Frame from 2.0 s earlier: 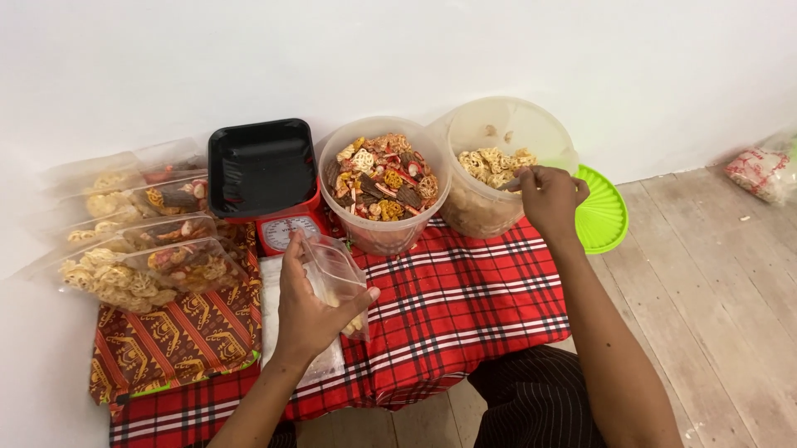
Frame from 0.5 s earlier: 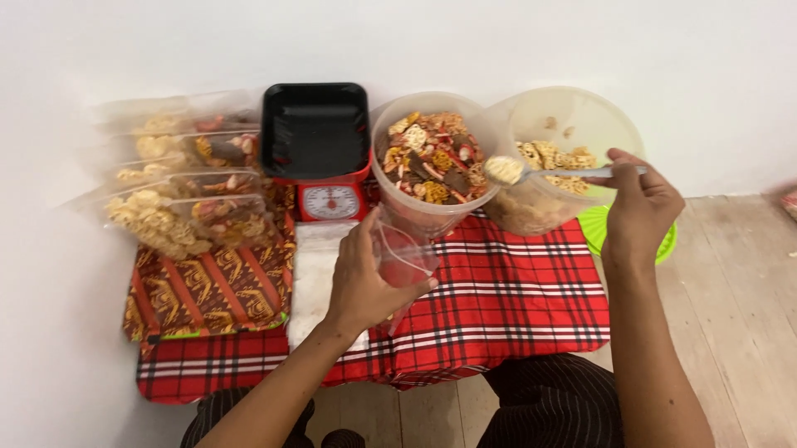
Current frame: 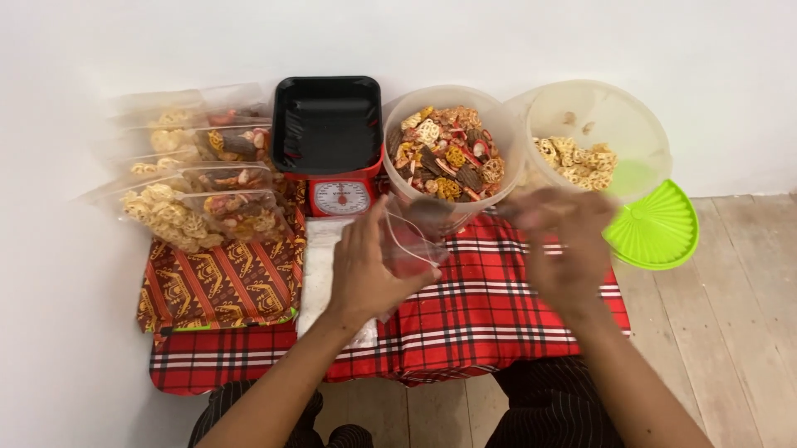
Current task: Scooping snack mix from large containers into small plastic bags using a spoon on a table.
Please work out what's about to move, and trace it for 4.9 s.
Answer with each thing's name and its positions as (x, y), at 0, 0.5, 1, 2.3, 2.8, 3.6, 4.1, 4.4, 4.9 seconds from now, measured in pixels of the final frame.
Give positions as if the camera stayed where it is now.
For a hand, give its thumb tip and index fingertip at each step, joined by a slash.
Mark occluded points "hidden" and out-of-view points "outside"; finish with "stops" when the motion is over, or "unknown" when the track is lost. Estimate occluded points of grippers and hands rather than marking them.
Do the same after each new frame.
clear zip pouch: (408, 249) (363, 219) (376, 225) (411, 249) (409, 248) (368, 251) (408, 215) (422, 207) (424, 218)
metal spoon: (479, 212) (585, 175) (592, 176) (451, 226) (452, 242) (533, 213) (593, 192) stops
left hand: (439, 282)/(385, 195) (405, 248)/(337, 170) (417, 253)/(350, 174) (435, 278)/(391, 193) (438, 273)/(384, 187) (396, 231)/(324, 191) (403, 262)/(382, 201) (409, 265)/(407, 227) (424, 273)/(420, 246)
right hand: (524, 218)/(517, 217) (611, 160)/(600, 164) (633, 162)/(620, 161) (477, 208)/(468, 213) (481, 255)/(462, 251) (555, 182)/(578, 169) (414, 278)/(406, 236) (425, 277)/(420, 226) (424, 264)/(424, 242)

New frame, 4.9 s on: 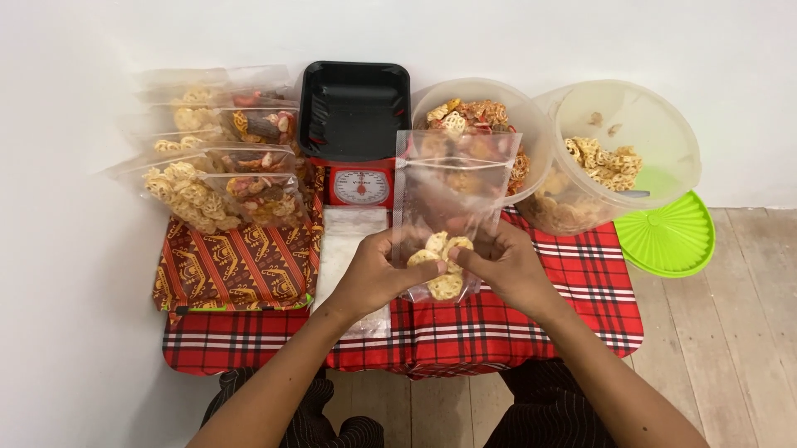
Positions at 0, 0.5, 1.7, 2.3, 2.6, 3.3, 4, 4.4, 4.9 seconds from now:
clear zip pouch: (451, 212) (444, 217) (431, 212) (415, 213) (415, 226) (420, 216) (416, 217) (422, 225) (424, 211)
left hand: (448, 266)/(445, 239) (430, 265)/(436, 241) (443, 249)/(444, 238) (421, 234)/(425, 230) (426, 236)/(429, 229) (419, 248)/(422, 237) (419, 245)/(427, 235) (424, 256)/(427, 242) (417, 244)/(423, 229)
right hand: (448, 258)/(448, 236) (440, 264)/(444, 245) (442, 261)/(441, 253) (437, 254)/(432, 260) (439, 253)/(430, 252) (453, 244)/(442, 241) (453, 254)/(441, 240) (462, 250)/(446, 233) (453, 299)/(444, 223)

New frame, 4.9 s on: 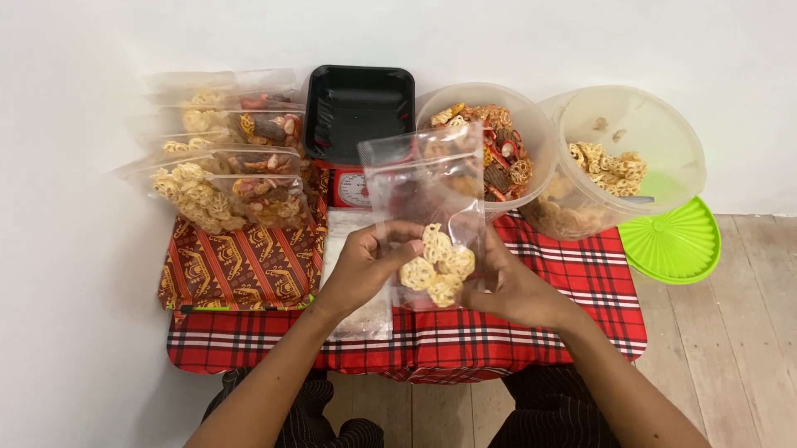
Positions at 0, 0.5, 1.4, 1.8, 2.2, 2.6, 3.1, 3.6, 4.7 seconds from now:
clear zip pouch: (427, 214) (412, 213) (434, 245) (434, 243) (433, 232) (441, 227) (443, 221) (429, 203) (426, 216)
left hand: (420, 246)/(426, 232) (417, 249)/(420, 237) (433, 261)/(435, 249) (439, 257)/(435, 244) (438, 254)/(437, 247) (435, 253)/(439, 245) (435, 249)/(437, 245) (425, 245)/(429, 233) (423, 238)/(428, 227)
right hand: (455, 301)/(447, 226) (446, 287)/(435, 226) (446, 239)/(441, 228) (446, 260)/(440, 258) (449, 261)/(442, 261) (459, 250)/(457, 250) (455, 249)/(449, 247) (444, 291)/(436, 257) (434, 287)/(425, 246)

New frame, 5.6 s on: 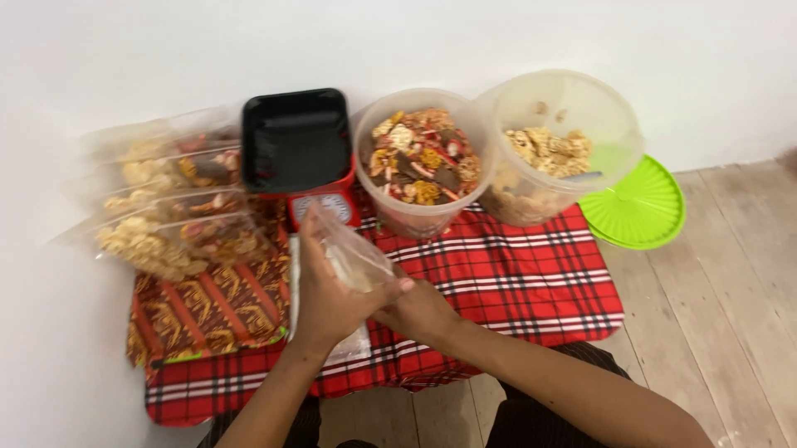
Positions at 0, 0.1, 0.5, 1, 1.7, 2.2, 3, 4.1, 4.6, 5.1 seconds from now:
clear zip pouch: (354, 259) (347, 258) (354, 254) (354, 252) (363, 244) (366, 245) (373, 246) (399, 258) (402, 261) (395, 262)
metal spoon: (580, 177) (580, 177) (564, 169) (546, 162) (552, 136) (551, 138) (567, 131) (459, 183) (429, 221) (511, 137)
left hand: (412, 290)/(310, 205) (408, 285)/(305, 202) (403, 284)/(304, 202) (402, 283)/(307, 203) (412, 270)/(322, 196) (413, 273)/(327, 198) (421, 272)/(337, 196) (432, 294)/(364, 209) (435, 297)/(373, 211) (429, 288)/(362, 209)
right hand: (362, 313)/(374, 291) (359, 336)/(368, 284) (555, 165)/(557, 152) (551, 153)/(551, 140) (573, 119)/(567, 124) (569, 122)/(562, 126) (596, 114)/(585, 117) (482, 160)/(470, 164) (437, 212)/(441, 206) (565, 111)/(546, 141)

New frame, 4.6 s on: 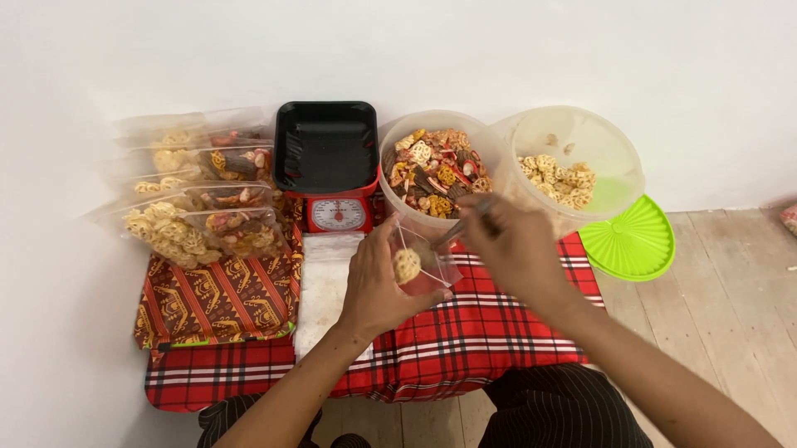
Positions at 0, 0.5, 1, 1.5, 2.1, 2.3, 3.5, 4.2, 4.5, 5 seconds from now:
clear zip pouch: (421, 265) (414, 265) (414, 264) (412, 265) (411, 265) (407, 264) (380, 281) (395, 259) (409, 259) (408, 263)
metal spoon: (456, 229) (543, 160) (557, 192) (554, 187) (568, 183) (590, 180) (581, 170) (571, 194) stops
left hand: (449, 302)/(398, 216) (445, 292)/(387, 213) (446, 295)/(387, 212) (443, 296)/(384, 212) (440, 297)/(381, 213) (439, 293)/(378, 210) (415, 295)/(354, 215) (399, 261)/(346, 219) (397, 259)/(394, 243) (396, 257)/(398, 250)
right hand: (461, 222)/(464, 217) (589, 143)/(569, 167) (574, 178)/(567, 178) (570, 177)/(562, 174) (595, 174)/(587, 168) (626, 173)/(617, 167) (616, 171)/(599, 169) (420, 287)/(408, 272) (436, 276)/(423, 257) (435, 272)/(422, 257)

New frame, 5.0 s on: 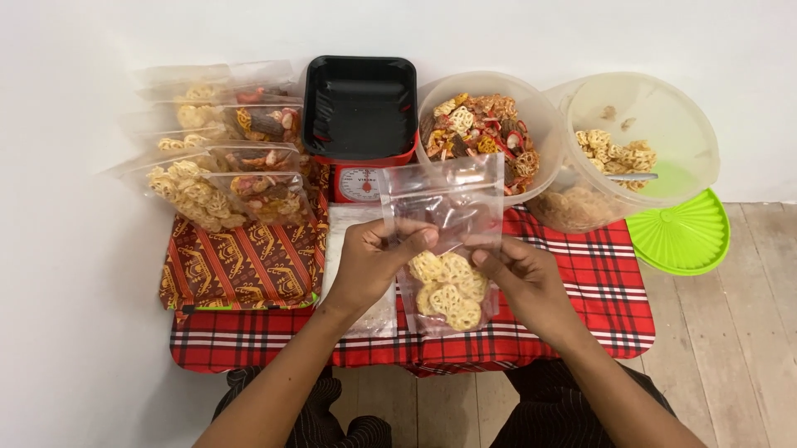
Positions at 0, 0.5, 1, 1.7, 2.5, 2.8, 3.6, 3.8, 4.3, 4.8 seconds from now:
clear zip pouch: (446, 244) (456, 241) (452, 228) (455, 238) (452, 242) (469, 217) (478, 204) (478, 203) (480, 203) (454, 233)
left hand: (435, 237)/(436, 228) (429, 248)/(430, 247) (440, 257)/(440, 239) (444, 255)/(449, 239) (454, 274)/(459, 253) (464, 251)/(419, 192) (429, 242)/(404, 194) (429, 242)/(403, 192) (497, 293)/(445, 200) (490, 293)/(420, 191)
right hand: (476, 255)/(462, 238) (491, 252)/(478, 236) (486, 259)/(479, 241) (479, 253)/(470, 252) (469, 250)/(467, 240) (480, 233)/(480, 224) (497, 223)/(498, 218) (496, 222)/(497, 217) (498, 222)/(499, 215) (450, 259)/(449, 242)

